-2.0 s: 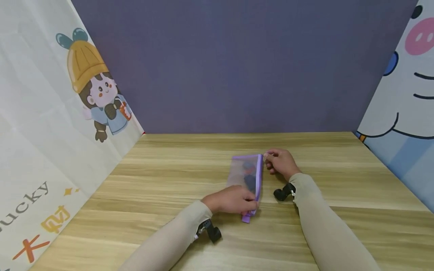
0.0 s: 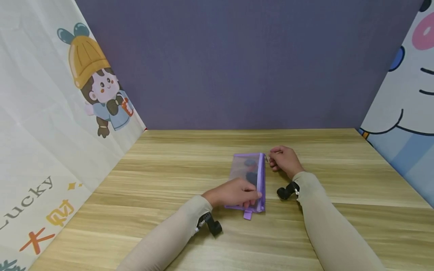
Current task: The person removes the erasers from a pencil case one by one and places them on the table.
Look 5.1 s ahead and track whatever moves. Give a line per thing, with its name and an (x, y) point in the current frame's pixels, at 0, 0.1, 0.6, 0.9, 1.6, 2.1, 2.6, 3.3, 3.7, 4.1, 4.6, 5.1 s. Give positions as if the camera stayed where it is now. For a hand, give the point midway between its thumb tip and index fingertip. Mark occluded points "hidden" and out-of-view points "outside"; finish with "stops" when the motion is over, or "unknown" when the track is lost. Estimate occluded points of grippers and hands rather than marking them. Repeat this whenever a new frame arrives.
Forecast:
purple mesh zip pencil case: (247, 178) (247, 178) (248, 180) (248, 180) (248, 180) (248, 187) (251, 188) (250, 188) (250, 188) (251, 186) (252, 183) (252, 180)
left hand: (259, 202) (259, 201) (257, 194) (258, 191) (255, 178) (258, 175) (260, 176) (262, 176) (262, 177) (260, 175) (256, 173) (252, 172)

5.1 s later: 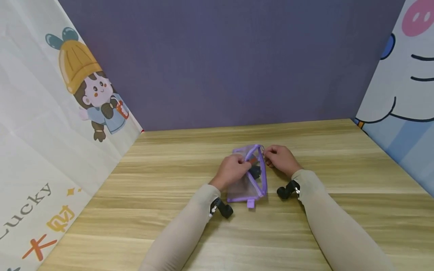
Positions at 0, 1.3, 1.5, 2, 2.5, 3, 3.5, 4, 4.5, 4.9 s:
left hand: (249, 168) (245, 162) (245, 162) (244, 161) (242, 160) (242, 160) stops
right hand: (267, 154) (267, 154) (267, 154) (267, 155) (267, 154) (266, 154) (264, 153) (257, 155) (254, 156) (252, 156)

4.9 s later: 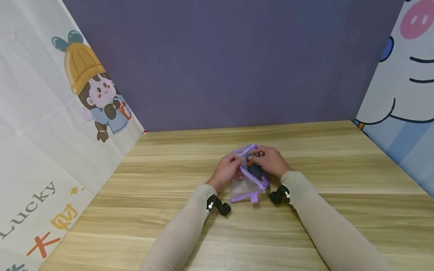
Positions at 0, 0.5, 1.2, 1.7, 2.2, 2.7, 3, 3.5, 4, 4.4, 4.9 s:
right hand: (253, 157) (253, 158) (254, 159) (254, 159) (257, 159) (259, 157) (261, 156) (262, 153) (261, 154) (261, 156) (261, 159)

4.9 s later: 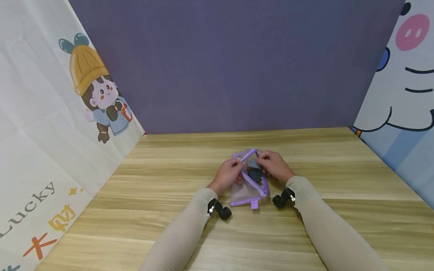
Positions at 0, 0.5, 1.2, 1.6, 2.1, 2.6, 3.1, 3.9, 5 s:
gray eraser: (254, 163) (254, 166) (262, 160) (265, 159) (268, 157) (277, 155) (284, 152) (289, 150) (296, 154)
right hand: (261, 163) (260, 166) (270, 160) (270, 157) (275, 157) (284, 154) (292, 150) (298, 150) (306, 151)

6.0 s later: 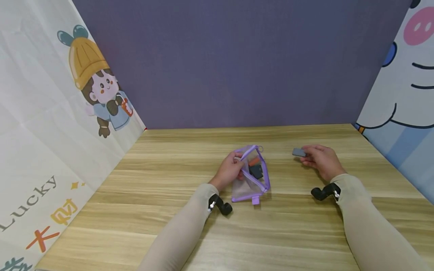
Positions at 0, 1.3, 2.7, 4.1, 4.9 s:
right hand: (307, 148) (306, 149) (312, 148) (287, 153) (273, 161)

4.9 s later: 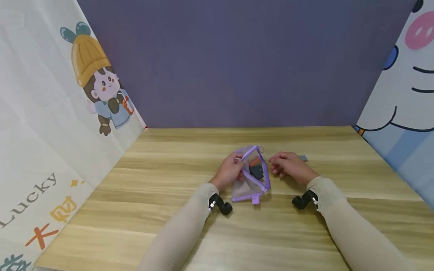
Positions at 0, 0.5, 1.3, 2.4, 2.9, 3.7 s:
right hand: (274, 162) (270, 164) (267, 165) (262, 173) stops

